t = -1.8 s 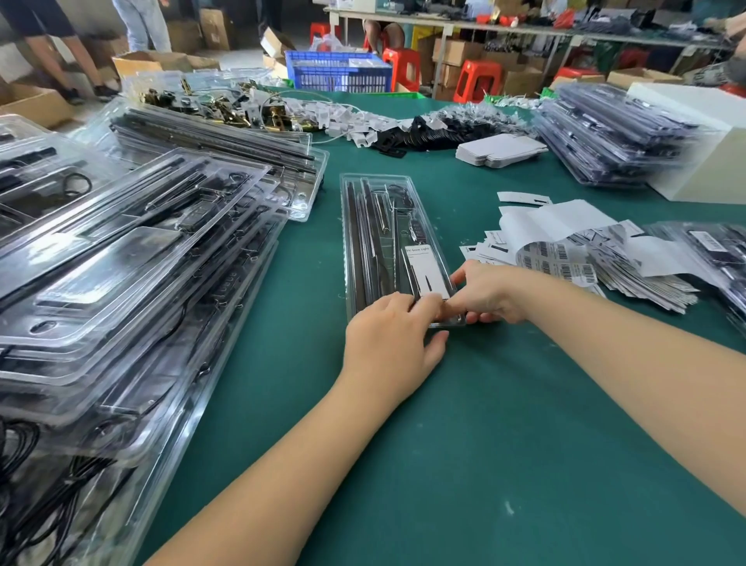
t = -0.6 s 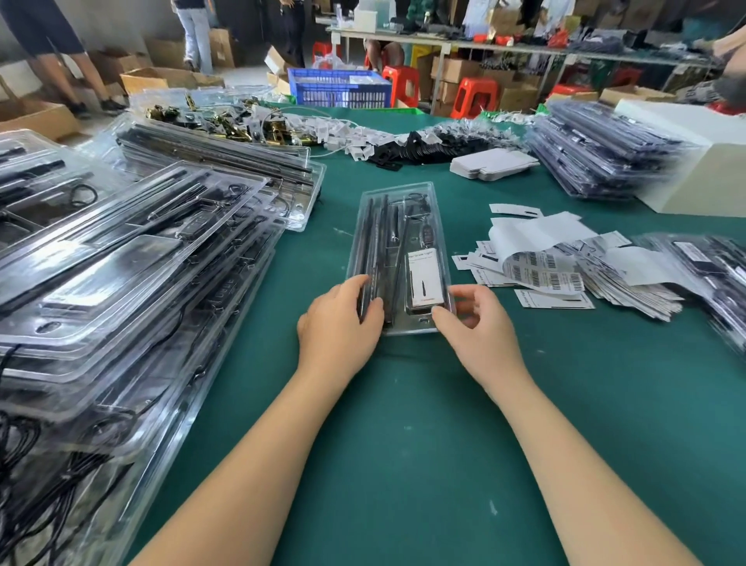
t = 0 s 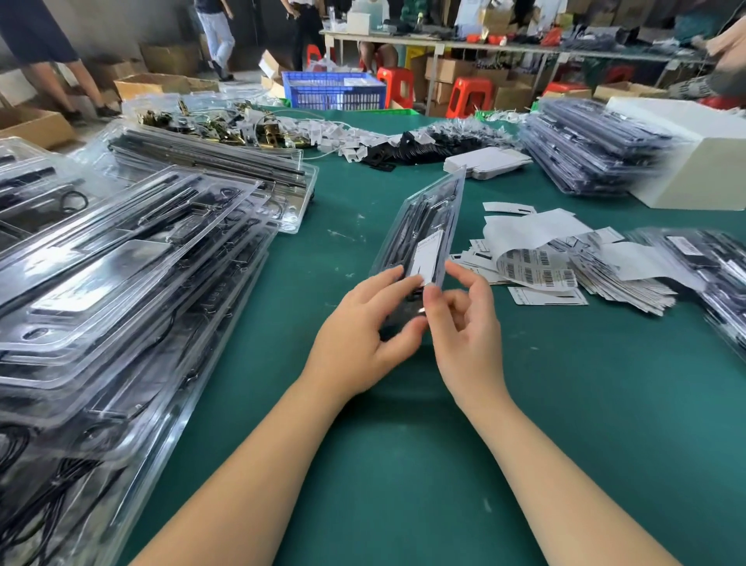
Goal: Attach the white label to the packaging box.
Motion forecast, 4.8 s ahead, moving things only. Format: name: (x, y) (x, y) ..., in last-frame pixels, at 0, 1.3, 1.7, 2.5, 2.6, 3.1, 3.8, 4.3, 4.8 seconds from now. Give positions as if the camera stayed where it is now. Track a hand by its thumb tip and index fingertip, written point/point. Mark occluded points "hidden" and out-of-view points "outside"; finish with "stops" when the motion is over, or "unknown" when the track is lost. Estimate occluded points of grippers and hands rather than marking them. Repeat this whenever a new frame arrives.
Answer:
clear blister pack with white label: (417, 243) (417, 275) (414, 281) (381, 265) (383, 264) (390, 261) (413, 259) (471, 107) (436, 307)
left hand: (420, 318)/(416, 282) (427, 358)/(421, 356) (428, 369)/(424, 364) (405, 345)/(409, 309) (411, 347)/(413, 309) (415, 339)/(417, 306) (377, 285)/(388, 279) (332, 263)/(360, 262) (287, 264)/(308, 267)
right hand: (436, 284)/(442, 267) (451, 280)/(457, 304) (451, 290)/(468, 310) (425, 278)/(430, 301) (419, 255)/(424, 274) (428, 237)/(433, 256) (440, 270)/(431, 272) (541, 244)/(553, 206) (555, 329)/(507, 312)

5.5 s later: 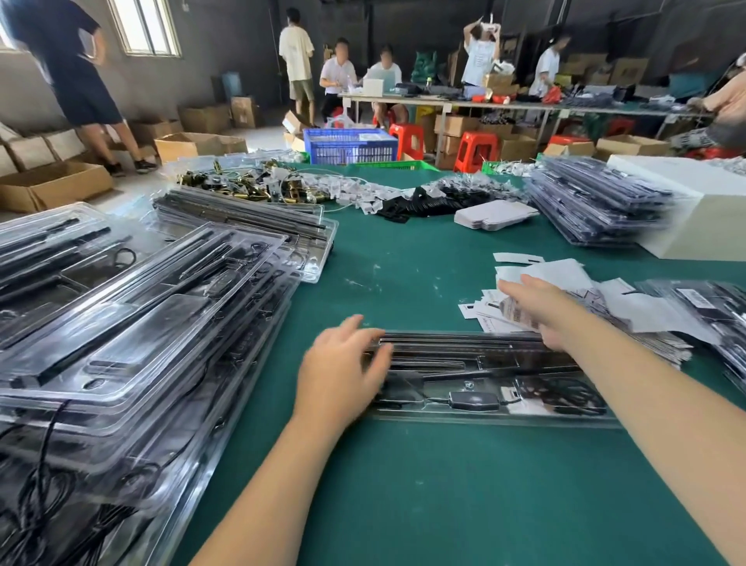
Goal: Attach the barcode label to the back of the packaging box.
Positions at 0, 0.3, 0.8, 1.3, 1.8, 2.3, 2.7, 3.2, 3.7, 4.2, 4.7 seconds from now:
long strip of barcode stickers: (571, 292) (556, 273) (437, 293) (417, 313) (425, 333) (442, 340) (446, 341) (466, 333) (460, 289) (417, 351) (413, 330)
small barcode sticker: hidden hidden hidden hidden hidden hidden hidden hidden hidden (434, 379) (429, 338)
left hand: (386, 345)/(381, 336) (444, 405)/(445, 369) (440, 383)/(391, 294) (416, 360)/(339, 288) (410, 370)/(363, 290) (428, 384)/(379, 296) (439, 376)/(382, 297) (443, 393)/(428, 316) (383, 323)/(401, 326) (395, 353)/(390, 318) (397, 342)/(380, 311)
right hand: (495, 280)/(516, 274) (516, 273)/(528, 251) (430, 346)/(407, 318) (435, 358)/(427, 355) (455, 355)/(457, 324) (472, 334)/(471, 320) (469, 334)/(463, 321) (525, 313)/(546, 309) (484, 333)/(485, 324) (458, 347)/(456, 334) (427, 362)/(425, 362)

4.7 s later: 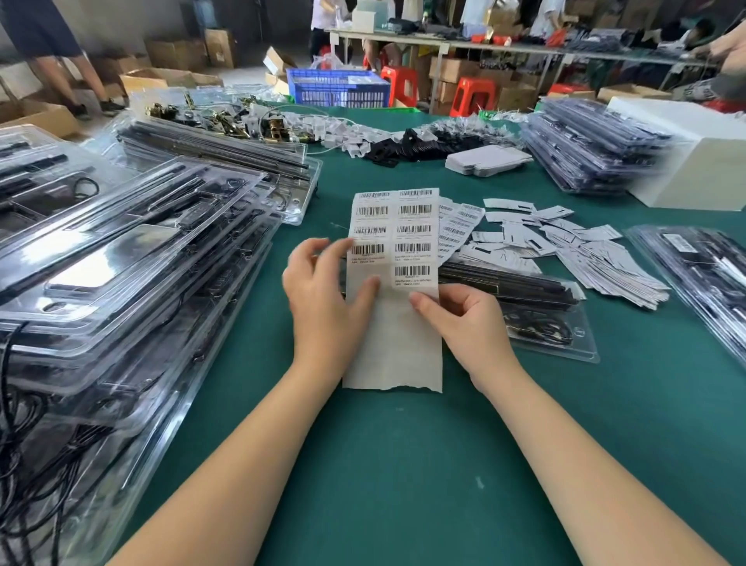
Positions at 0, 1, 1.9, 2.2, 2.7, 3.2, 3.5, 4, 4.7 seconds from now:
clear blister pack with white label: (455, 302) (455, 302) (445, 297) (447, 295) (438, 295) stops
long strip of barcode stickers: (396, 263) (414, 255) (543, 281) stops
small barcode sticker: (413, 274) (353, 252) (324, 254) (332, 261) (344, 259) (360, 271) (371, 278) (386, 289) (380, 280)
left hand: (380, 278)/(363, 247) (339, 246)/(349, 252) (306, 251)/(318, 283) (314, 257)/(327, 292) (340, 250)/(334, 259) (379, 272)/(367, 268) (389, 276)/(380, 272) (386, 287)/(379, 277) (360, 272)/(355, 284)
right hand: (411, 297)/(408, 297) (454, 294)/(451, 286) (461, 308)/(460, 280) (422, 324)/(422, 297) (369, 286)/(375, 282) (396, 266)/(394, 293) (396, 269)/(397, 302) (396, 273)/(399, 288) (399, 274)/(399, 289)

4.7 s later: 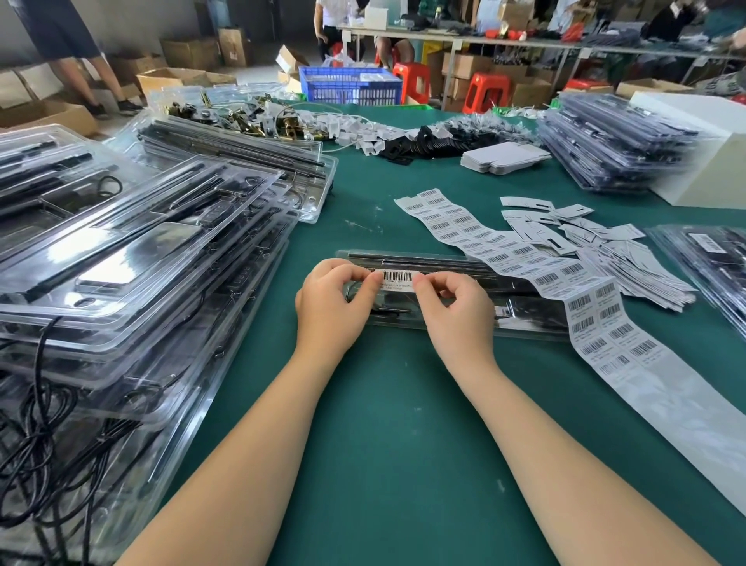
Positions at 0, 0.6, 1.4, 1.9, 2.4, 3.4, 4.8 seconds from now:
clear blister pack with white label: (457, 294) (457, 294) (457, 294) (458, 293) (458, 294) hidden outside
small barcode sticker: (397, 279) (387, 299) (384, 301) (385, 301) (376, 299) hidden (720, 233)
left hand: (378, 271)/(373, 282) (370, 291)/(361, 300) (373, 292)/(381, 288) (356, 293)/(375, 275) (342, 292)/(349, 273) unknown
right hand: (417, 272)/(417, 288) (401, 289)/(406, 302) (386, 313)/(390, 282) (501, 272)/(520, 258) (524, 297)/(558, 289) unknown

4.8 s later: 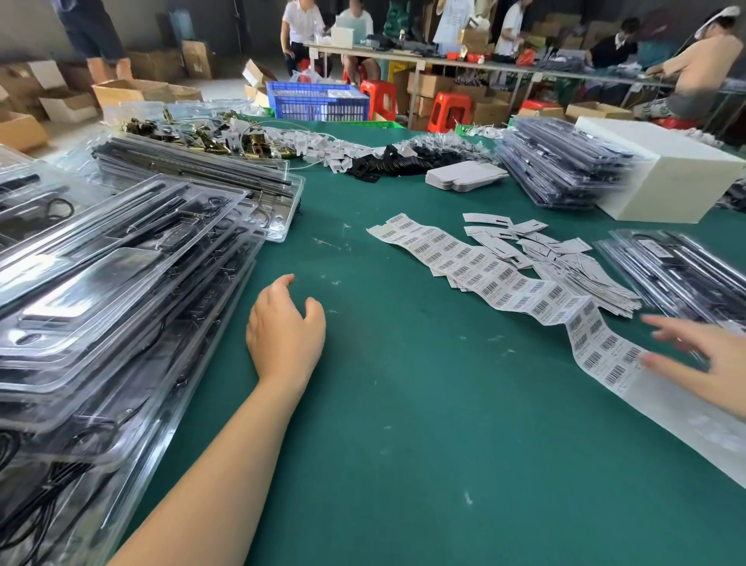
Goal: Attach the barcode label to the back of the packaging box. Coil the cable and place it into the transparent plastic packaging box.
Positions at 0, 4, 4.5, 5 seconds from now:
clear blister pack with black rods: (107, 259) hidden hidden (535, 66)
black USB cable: (7, 455) hidden hidden (446, 266)

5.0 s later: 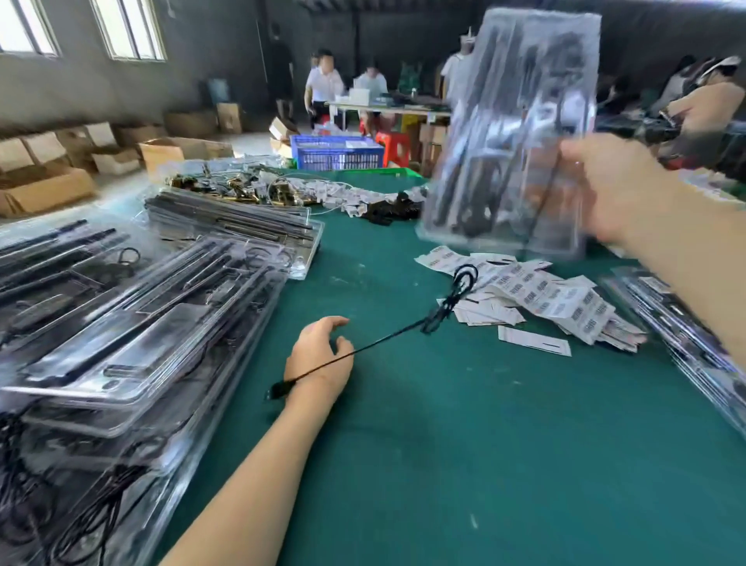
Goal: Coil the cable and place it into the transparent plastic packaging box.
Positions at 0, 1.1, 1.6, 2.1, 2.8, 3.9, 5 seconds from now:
clear blister pack with black rods: (519, 134) (387, 298) (375, 294) (367, 293) stops
black USB cable: (449, 301) (376, 426) (438, 355) (463, 345) (458, 343) (401, 318) (431, 332)
left hand: (337, 339)/(344, 320) (362, 332)/(359, 323) (340, 329)/(340, 302) (462, 357)/(449, 340) (440, 346)/(439, 334) (397, 310)/(409, 303) (425, 335)/(432, 321)
right hand: (544, 149)/(534, 144) (353, 383)/(358, 356) (473, 302)/(461, 309) (511, 318)/(513, 308) (525, 318)/(517, 305) (441, 339)/(447, 341) (459, 328)/(454, 318)

